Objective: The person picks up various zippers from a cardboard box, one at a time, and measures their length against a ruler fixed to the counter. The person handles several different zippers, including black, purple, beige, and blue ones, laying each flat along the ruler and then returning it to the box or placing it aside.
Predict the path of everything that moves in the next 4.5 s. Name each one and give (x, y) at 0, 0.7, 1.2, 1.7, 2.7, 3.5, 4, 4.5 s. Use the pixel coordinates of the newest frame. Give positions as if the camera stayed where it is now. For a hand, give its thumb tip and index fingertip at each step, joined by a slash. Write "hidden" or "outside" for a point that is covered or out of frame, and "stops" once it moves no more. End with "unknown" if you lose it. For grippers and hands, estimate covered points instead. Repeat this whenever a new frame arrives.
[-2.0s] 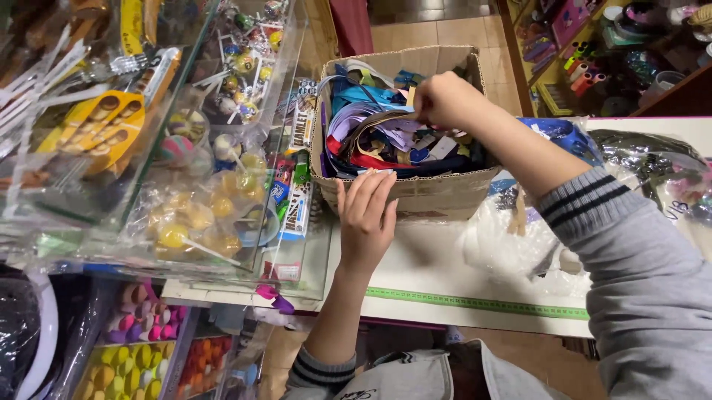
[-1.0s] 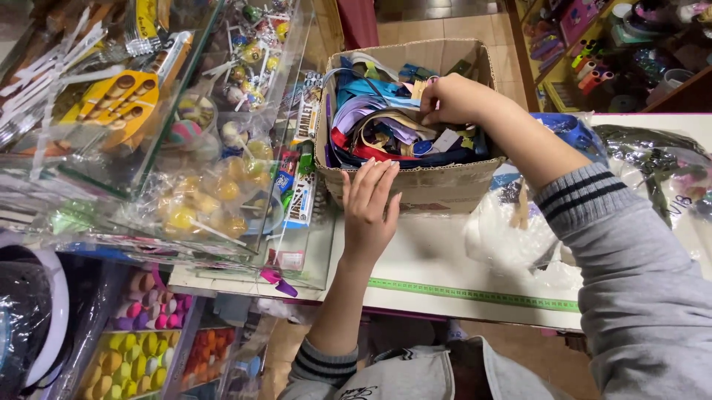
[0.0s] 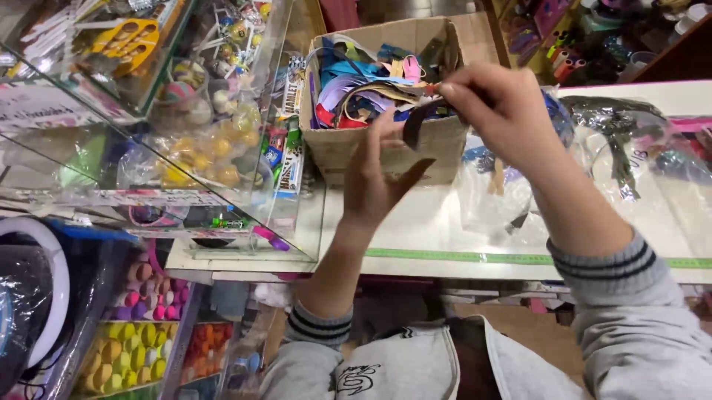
dark brown zipper: (424, 111) (408, 224) (378, 242) (384, 239) (390, 235) (518, 227) hidden hidden
left hand: (432, 164)/(391, 109) (369, 227)/(365, 221) (332, 241)/(318, 228) (333, 251)/(322, 229) (349, 237)/(348, 236) (524, 282)/(512, 277) (491, 267)/(492, 264) (367, 84)/(366, 84)
right hand: (444, 89)/(442, 95) (454, 222)/(447, 216) (423, 239)/(425, 235) (442, 244)/(433, 238) (438, 242)/(427, 230) (526, 253)/(534, 251) (523, 220)/(517, 218) (427, 98)/(420, 94)

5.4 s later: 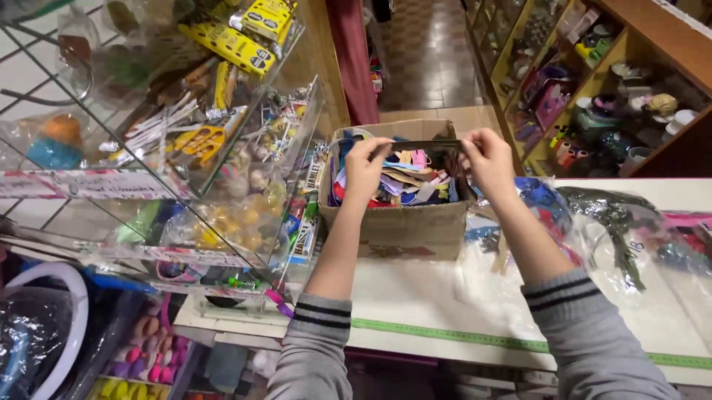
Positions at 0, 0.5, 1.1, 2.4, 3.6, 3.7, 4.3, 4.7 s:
dark brown zipper: (425, 144) (434, 212) (401, 315) (396, 310) (526, 279) hidden hidden hidden
left hand: (390, 145)/(394, 143) (378, 208)/(371, 209) (351, 308)/(361, 304) (350, 314)/(348, 294) (499, 362)/(498, 357) (492, 358)/(492, 356) (391, 178)/(392, 177) (384, 173)/(394, 175)
right hand: (465, 144)/(462, 142) (502, 210)/(501, 203) (451, 321)/(442, 319) (458, 324)/(442, 320) (536, 294)/(533, 302) (539, 292)/(548, 239) (430, 195)/(431, 194) (406, 182)/(415, 178)

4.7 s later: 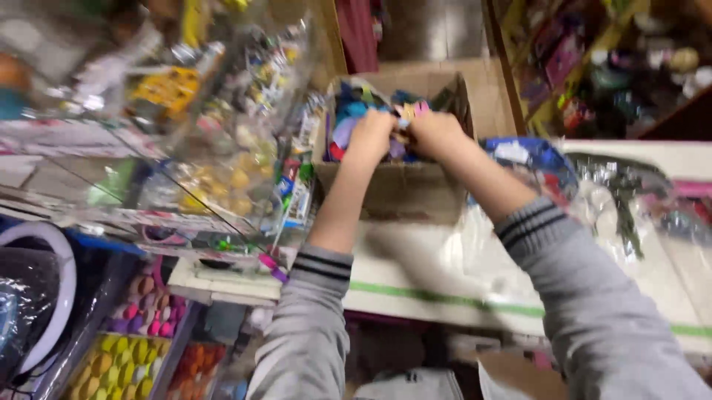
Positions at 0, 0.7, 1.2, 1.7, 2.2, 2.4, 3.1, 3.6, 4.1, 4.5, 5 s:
beige zipper: (402, 126) (424, 96) (435, 211) (399, 275) (391, 275) (392, 276) (394, 265) (390, 262) (394, 265) (398, 265) (397, 257)
left hand: (385, 132)/(396, 135) (383, 111)/(382, 105) (371, 214)/(375, 216) (347, 273)/(353, 275) (350, 282)/(351, 275) (344, 273)/(346, 272) (348, 266)/(356, 261) (331, 276)/(344, 268) (341, 272)/(341, 264) (342, 271)/(342, 259) (344, 269)/(350, 264)
right hand: (409, 143)/(418, 139) (459, 85)/(460, 78) (494, 199)/(493, 204) (455, 283)/(448, 287) (449, 285)/(442, 289) (447, 290)/(443, 293) (444, 276)/(434, 275) (451, 286)/(432, 273) (456, 291)/(439, 278) (456, 287)/(443, 274) (438, 277)/(430, 271)

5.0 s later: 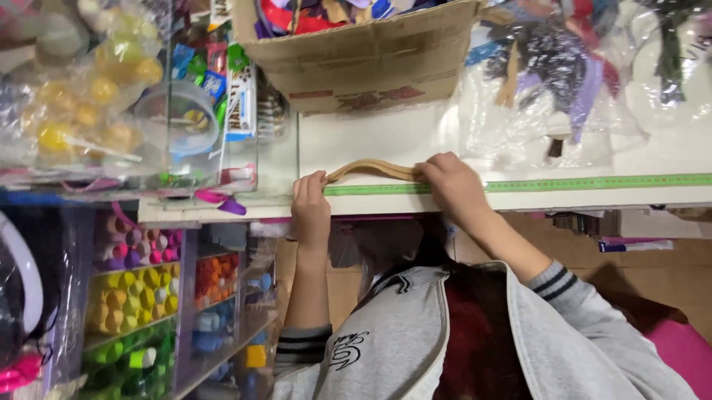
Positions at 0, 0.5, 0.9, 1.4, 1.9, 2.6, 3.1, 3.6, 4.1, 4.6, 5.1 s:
beige zipper: (373, 167) (436, 183) (512, 166) (534, 71) stops
dark brown zipper: hidden hidden hidden outside outside outside outside (401, 39) (371, 175) (382, 176) (371, 179)
left hand: (319, 182)/(325, 175) (416, 198)/(429, 187) (493, 217)/(496, 214) (450, 186)/(451, 188) (695, 230)/outside outside outside (314, 87)/(314, 87) (321, 187)/(319, 187) (317, 207)/(306, 181) (308, 203)/(285, 179)
right hand: (428, 174)/(419, 168) (437, 193)/(435, 193) (530, 178)/(535, 181) (538, 156)/(534, 143) (348, 33)/(380, 40) outside outside (504, 9)/outside (422, 191)/(421, 183) (443, 189)/(432, 178) (437, 191)/(425, 177)

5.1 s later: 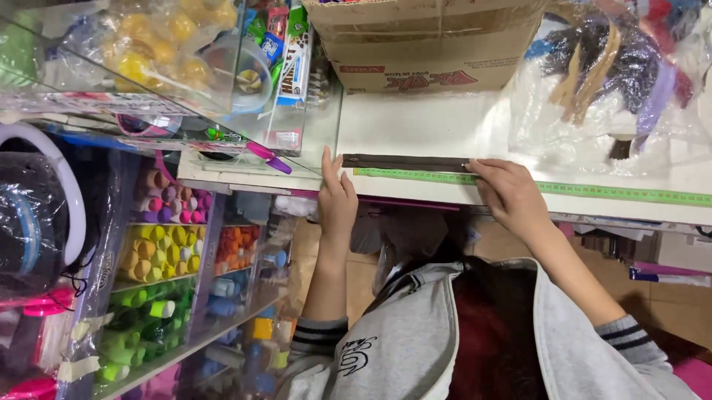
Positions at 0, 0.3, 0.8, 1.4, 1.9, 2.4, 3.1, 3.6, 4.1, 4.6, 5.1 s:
dark brown zipper: (406, 163) (407, 163) (411, 163) (413, 163) (456, 148) (554, 163) hidden hidden hidden hidden hidden
left hand: (344, 176)/(325, 148) (355, 161)/(330, 142) (346, 172)/(344, 148) (356, 165)/(357, 149) (414, 164)/(423, 169) (566, 218)/(570, 217) (446, 116)/(443, 123) outside outside outside (436, 12)/outside
right hand: (477, 180)/(467, 163) (478, 180)/(468, 165) (482, 178)/(469, 167) (482, 174)/(472, 163) (458, 183)/(461, 181) (588, 173)/(593, 178) (563, 161)/(549, 167) outside outside outside outside

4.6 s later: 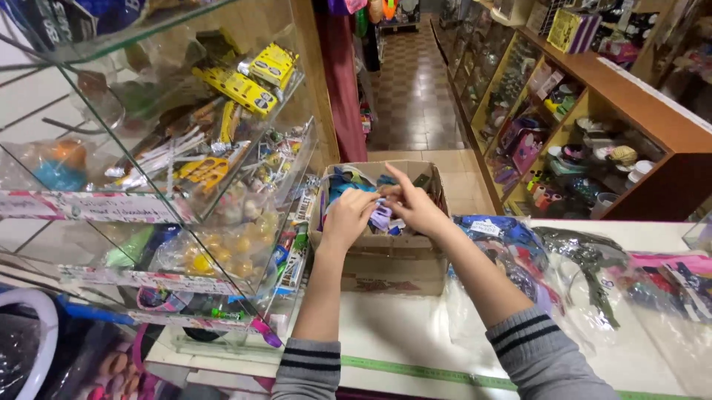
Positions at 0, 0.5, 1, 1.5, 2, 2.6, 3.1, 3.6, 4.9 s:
beige zipper: (384, 194) (432, 203) (435, 282) (381, 329) (392, 339) (393, 334) (389, 353) (376, 345) (385, 347)
left hand: (373, 203)/(377, 198) (387, 251)/(395, 243) (368, 297)/(375, 300) (369, 330)/(377, 326) (386, 346)/(393, 338) (391, 329)/(394, 326) (344, 335)/(352, 336) (320, 359)/(330, 328) (327, 362)/(334, 333)
right hand: (387, 207)/(385, 165) (435, 193)/(445, 190) (468, 268)/(500, 260) (422, 326)/(421, 313) (392, 336)/(394, 334) (404, 343)/(394, 335) (423, 350)/(423, 342) (429, 356)/(418, 348) (443, 359)/(429, 351)

